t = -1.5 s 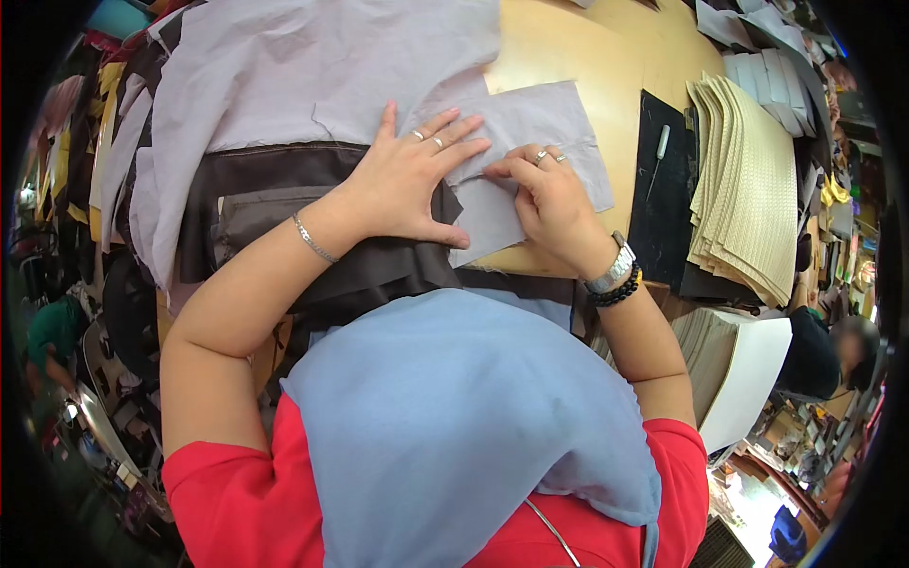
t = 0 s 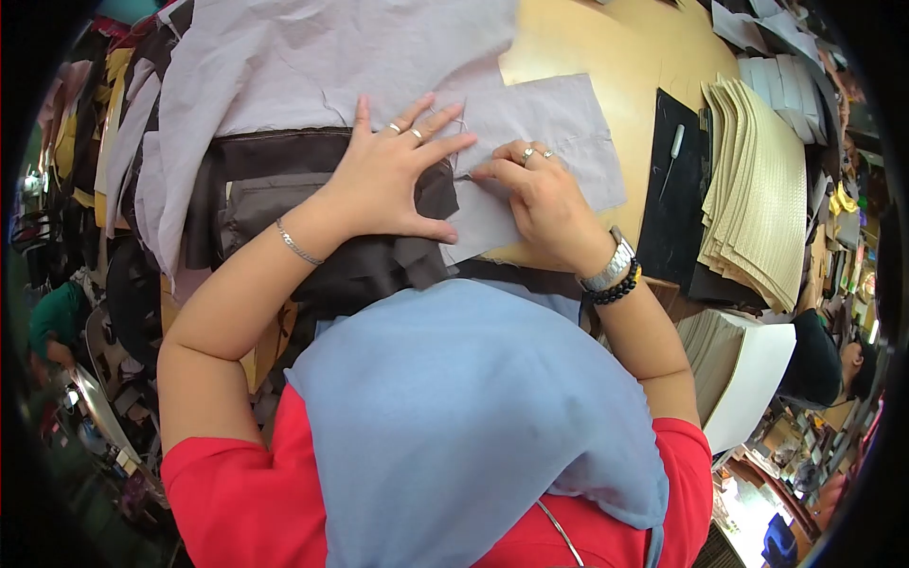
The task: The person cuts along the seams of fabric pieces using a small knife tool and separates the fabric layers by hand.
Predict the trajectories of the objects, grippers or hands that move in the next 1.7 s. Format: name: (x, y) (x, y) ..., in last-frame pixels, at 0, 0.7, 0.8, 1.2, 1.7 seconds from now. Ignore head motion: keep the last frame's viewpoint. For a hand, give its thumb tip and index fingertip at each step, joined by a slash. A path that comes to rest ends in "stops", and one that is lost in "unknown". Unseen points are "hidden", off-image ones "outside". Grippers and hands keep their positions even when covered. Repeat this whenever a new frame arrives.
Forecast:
small white-handled knife tool: (673, 158) (669, 163) (669, 163) (560, 164) (515, 166)
right hand: (509, 188)/(482, 177) (675, 155)/(661, 131) (681, 161)/(670, 141) (583, 168)/(580, 159) (527, 166)/(535, 164)

